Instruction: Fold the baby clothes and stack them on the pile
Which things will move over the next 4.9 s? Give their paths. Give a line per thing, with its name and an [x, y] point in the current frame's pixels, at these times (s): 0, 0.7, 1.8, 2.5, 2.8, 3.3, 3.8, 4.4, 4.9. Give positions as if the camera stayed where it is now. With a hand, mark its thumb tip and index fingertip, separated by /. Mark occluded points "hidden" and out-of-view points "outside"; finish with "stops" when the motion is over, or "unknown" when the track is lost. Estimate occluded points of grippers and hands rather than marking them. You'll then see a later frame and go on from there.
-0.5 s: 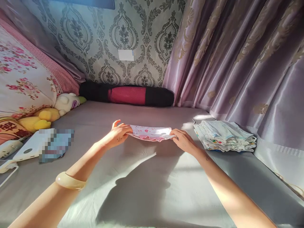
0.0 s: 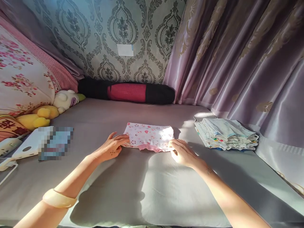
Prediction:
left hand: [118, 147]/[130, 142] [149, 134]/[151, 129] [148, 132]/[149, 127] [144, 130]/[144, 126] [144, 131]/[143, 126] [141, 129]/[139, 125] [139, 129]/[135, 125] [134, 129]/[132, 125] [133, 129]/[132, 126]
right hand: [174, 149]/[171, 151] [153, 135]/[151, 128] [152, 133]/[150, 127] [156, 131]/[155, 127] [156, 132]/[155, 127] [159, 130]/[160, 126] [161, 131]/[162, 127] [167, 132]/[167, 128] [167, 133]/[167, 129]

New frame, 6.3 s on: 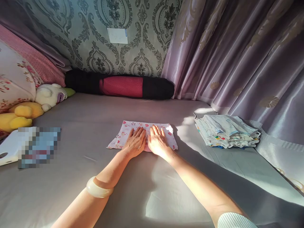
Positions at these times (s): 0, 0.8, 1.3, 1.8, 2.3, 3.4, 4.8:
left hand: [145, 138]/[146, 131] [127, 131]/[129, 127] [120, 129]/[123, 126] [116, 127]/[118, 126] [109, 124]/[109, 123] stops
right hand: [150, 135]/[150, 128] [142, 132]/[145, 126] [139, 132]/[144, 125] [134, 130]/[137, 124] [133, 131]/[136, 125] [124, 130]/[127, 124] [113, 137]/[117, 129]

